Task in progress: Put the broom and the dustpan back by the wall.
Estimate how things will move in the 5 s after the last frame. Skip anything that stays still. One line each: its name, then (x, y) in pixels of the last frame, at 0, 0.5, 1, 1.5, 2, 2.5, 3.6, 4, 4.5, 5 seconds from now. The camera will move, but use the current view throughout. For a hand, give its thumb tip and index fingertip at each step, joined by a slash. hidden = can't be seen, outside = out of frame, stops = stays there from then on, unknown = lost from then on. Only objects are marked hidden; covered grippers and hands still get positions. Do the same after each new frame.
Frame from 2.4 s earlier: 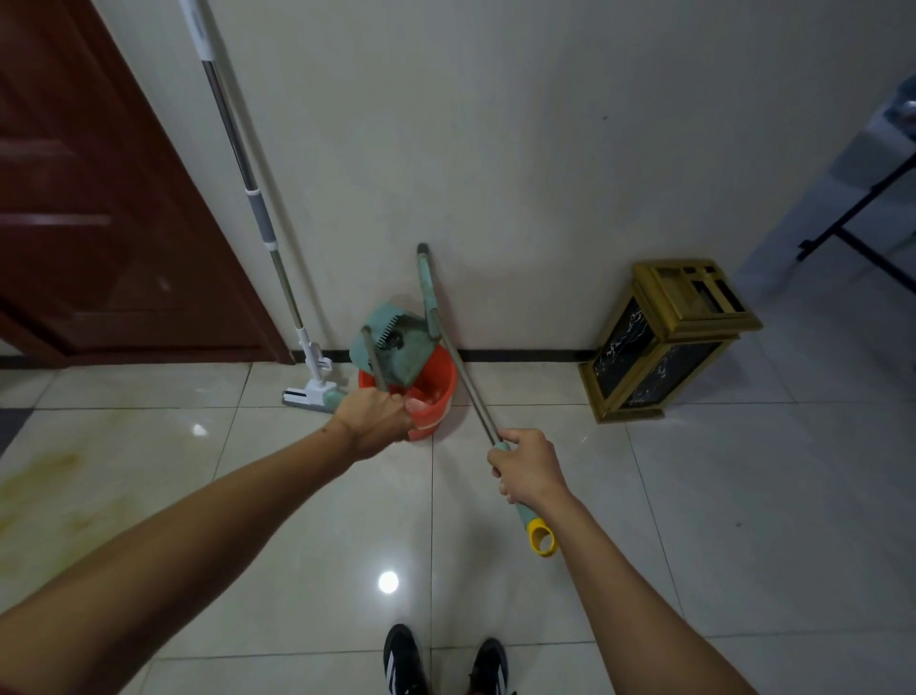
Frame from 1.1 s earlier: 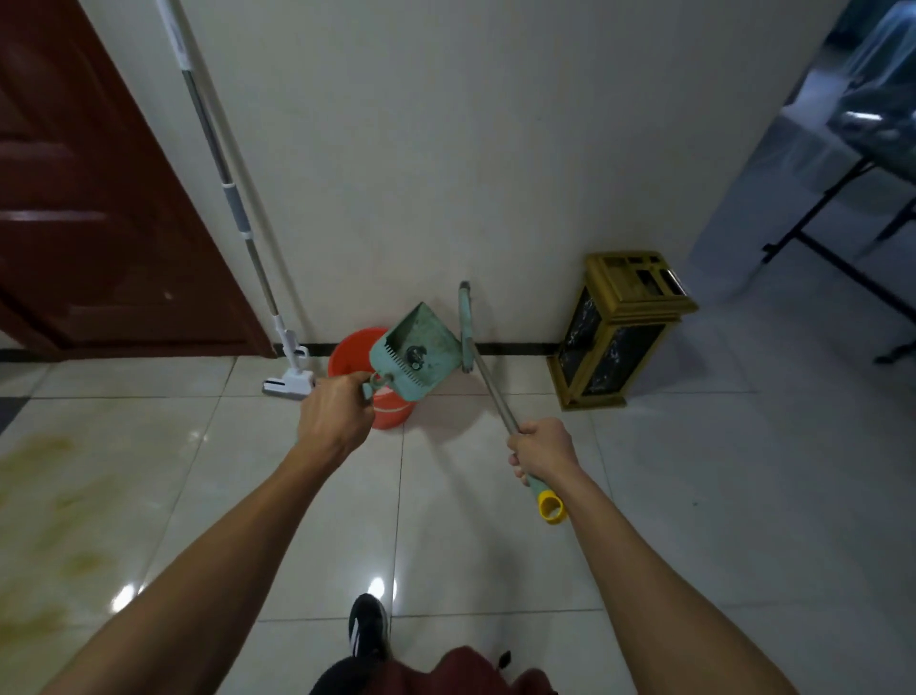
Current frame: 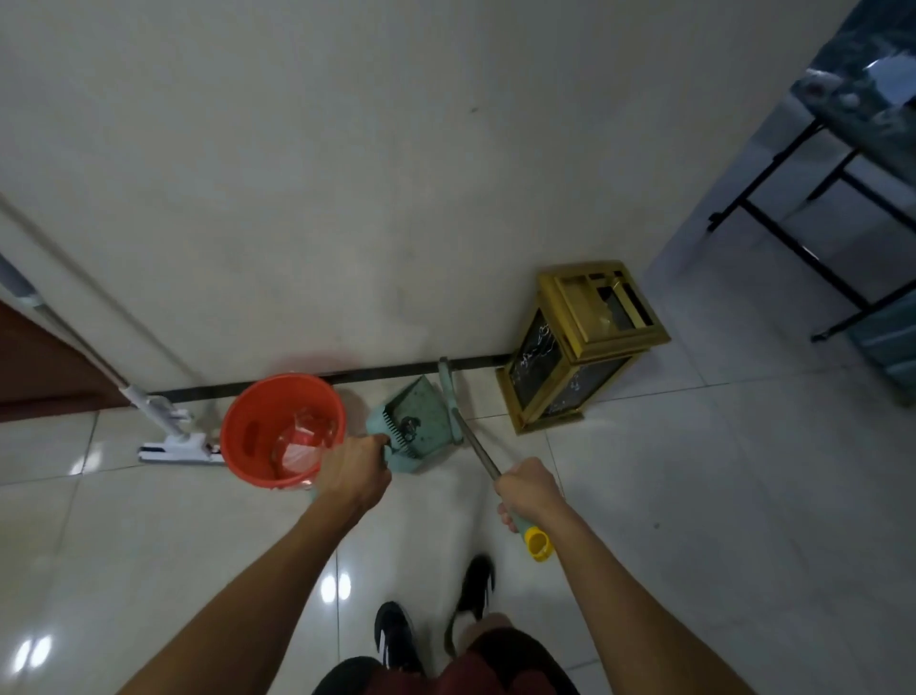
green long-handled dustpan: (412, 426) (408, 405) (408, 407) (404, 421) (403, 423) (408, 416) (404, 399) (405, 407) (391, 423) (391, 423)
green broom with yellow-tipped handle: (475, 443) (465, 388) (446, 360) (435, 372) (417, 382) (410, 378) (409, 361) (389, 357) stops
left hand: (378, 462)/(387, 450) (406, 378)/(415, 368) (411, 376)/(416, 362) (411, 375)/(414, 359) (412, 385)/(419, 359) (413, 366)/(417, 352) (419, 340)/(419, 343) (406, 331)/(394, 331) (341, 393)/(337, 383) (128, 575)/(108, 553)
right hand: (503, 492)/(499, 500) (493, 377)/(490, 387) (464, 333)/(463, 341) (445, 341)/(445, 343) (412, 336)/(415, 349) (472, 367)/(469, 379) (499, 361)/(498, 366) (488, 360)/(484, 358) (424, 410)/(421, 401) (227, 523)/(231, 506)

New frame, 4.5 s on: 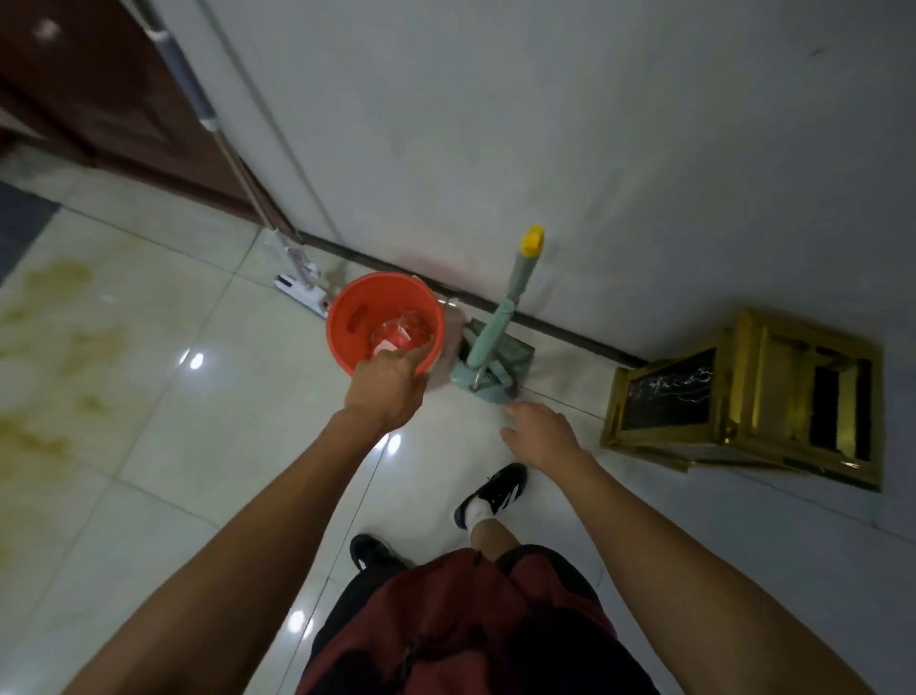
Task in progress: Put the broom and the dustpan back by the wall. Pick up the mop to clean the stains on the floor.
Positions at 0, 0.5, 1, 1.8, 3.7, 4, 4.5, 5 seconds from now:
white sponge mop with metal pole: (185, 79) (185, 79) (185, 79) (185, 79) (135, 378) (140, 444) (232, 490) (236, 483)
left hand: (426, 373)/(428, 354) (174, 456)/(171, 421) (59, 378)/(59, 357) (108, 128)/(119, 122) (115, 389)/(131, 372) (151, 471)/(163, 441) (222, 511)/(237, 483) (250, 460)/(253, 459)
right hand: (505, 426)/(509, 408) (266, 452)/(280, 430) (192, 345)/(205, 329) (183, 120)/(210, 114) unknown

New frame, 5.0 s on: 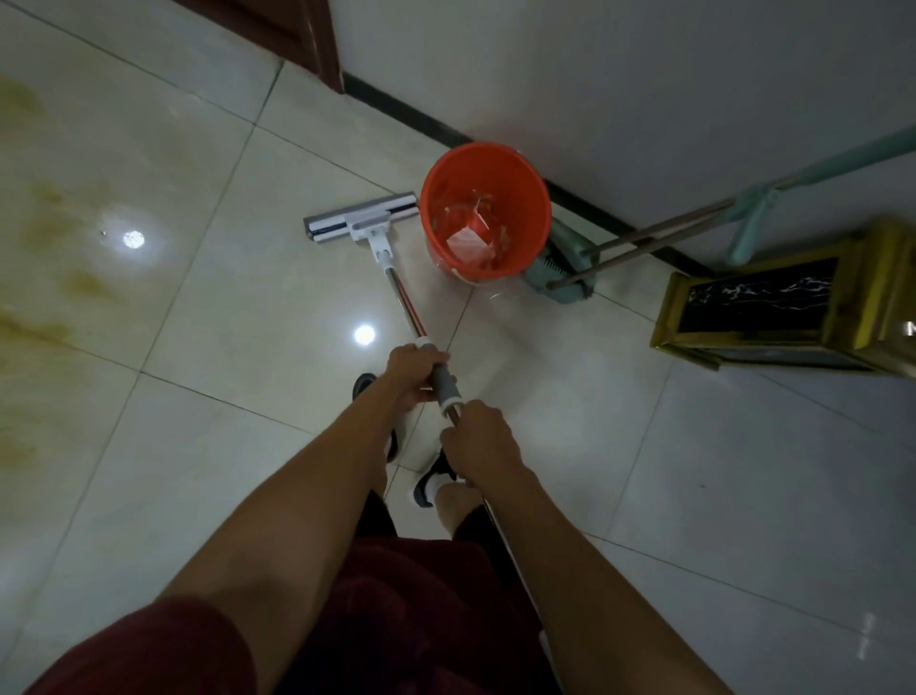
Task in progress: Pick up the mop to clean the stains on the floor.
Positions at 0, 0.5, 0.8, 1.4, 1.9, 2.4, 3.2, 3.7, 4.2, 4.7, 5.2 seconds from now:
white sponge mop with metal pole: (442, 381) (459, 376) (395, 391) (161, 492) outside outside outside outside outside outside outside
left hand: (451, 358)/(439, 356) (463, 358)/(454, 361) (392, 372)/(380, 374) (145, 475)/(158, 477) outside outside outside outside outside outside outside
right hand: (453, 428)/(455, 431) (494, 425)/(491, 421) (431, 437)/(430, 426) (171, 535)/(182, 516) outside outside outside outside outside outside outside

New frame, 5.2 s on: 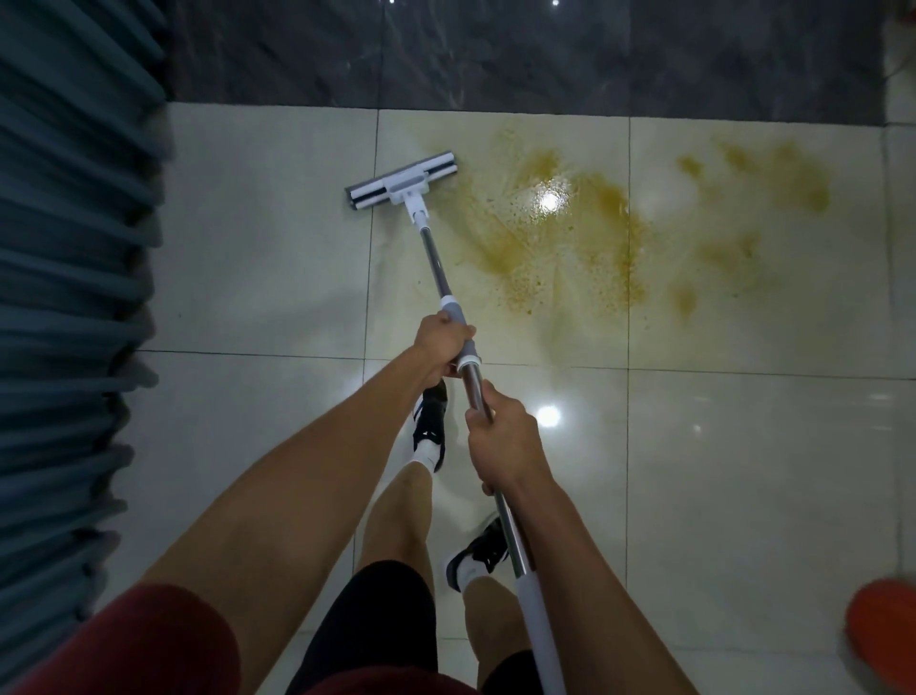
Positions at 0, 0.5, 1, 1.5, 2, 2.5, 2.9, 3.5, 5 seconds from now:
white sponge mop with metal pole: (462, 337) (418, 162) (440, 217) (529, 442) (544, 438) (527, 226) (542, 212) (588, 445) (675, 198)
left hand: (474, 333)/(461, 330) (433, 164)/(419, 169) (457, 220)/(444, 224) (539, 433)/(526, 427) (552, 430)/(538, 423) (535, 229)/(522, 233) (552, 216)/(536, 218) (592, 437)/(580, 432) (677, 209)/(661, 211)
right hand: (480, 409)/(470, 382) (423, 202)/(423, 189) (446, 267)/(448, 256) (541, 528)/(530, 509) (553, 521)/(541, 505) (528, 273)/(516, 268) (551, 256)/(538, 252) (591, 526)/(580, 502) (679, 240)/(663, 233)

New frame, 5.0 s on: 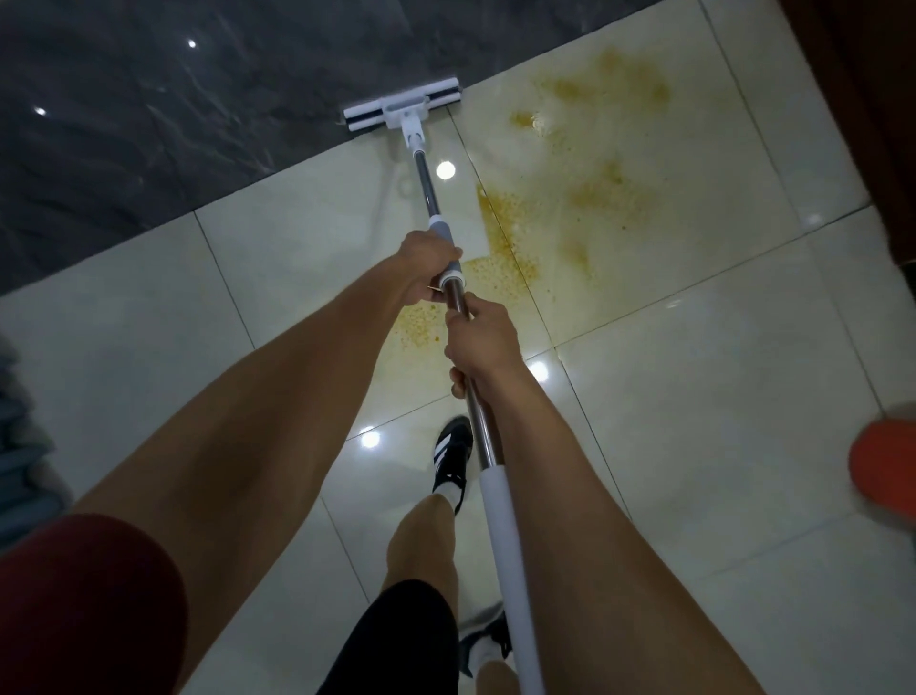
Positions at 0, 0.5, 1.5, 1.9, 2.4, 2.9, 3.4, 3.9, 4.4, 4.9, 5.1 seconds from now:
white sponge mop with metal pole: (447, 255) (530, 436) (639, 455) (638, 197) (646, 119) (708, 311) (755, 548) (776, 417) (809, 128) (821, 65) (834, 105)
left hand: (462, 254)/(453, 257) (537, 429)/(536, 430) (636, 438)/(629, 440) (647, 203)/(629, 202) (645, 131)/(650, 128) (705, 316)/(699, 313) (738, 526)/(739, 520) (756, 401)/(756, 397) (791, 136)/(800, 132) (809, 72)/(822, 66) (822, 113)/(826, 117)
right hand: (458, 313)/(444, 306) (541, 516)/(528, 504) (653, 537)/(646, 533) (656, 254)/(644, 237) (655, 171)/(642, 163) (716, 379)/(700, 370) (780, 659)/(754, 631) (800, 497)/(777, 478) (819, 174)/(818, 164) (832, 108)/(809, 108) (845, 151)/(824, 152)

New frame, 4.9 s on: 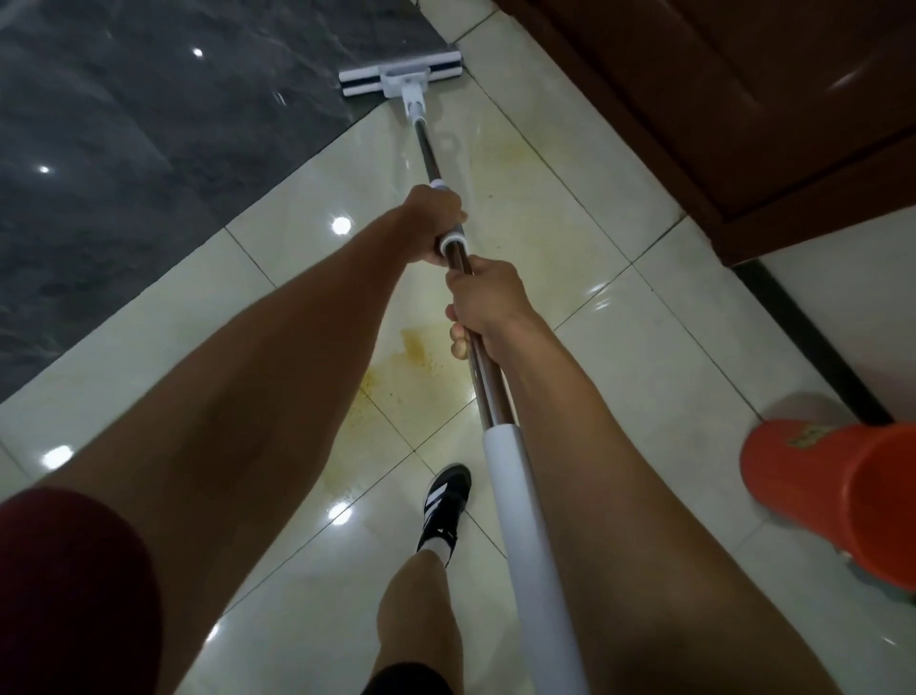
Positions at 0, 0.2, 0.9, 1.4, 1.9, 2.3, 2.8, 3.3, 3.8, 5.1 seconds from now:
white sponge mop with metal pole: (448, 219) (471, 261) (585, 654) (601, 636) (583, 310) (589, 277) (598, 495) outside outside outside
left hand: (458, 212)/(460, 211) (481, 256)/(486, 259) (584, 609)/(587, 617) (598, 597)/(586, 567) (585, 305)/(575, 296) (595, 283)/(593, 284) (597, 476)/(601, 489) outside outside outside
right hand: (459, 276)/(448, 271) (480, 325)/(470, 321) outside outside (589, 380)/(572, 370) (591, 341)/(576, 335) (594, 593)/(586, 590) outside outside outside

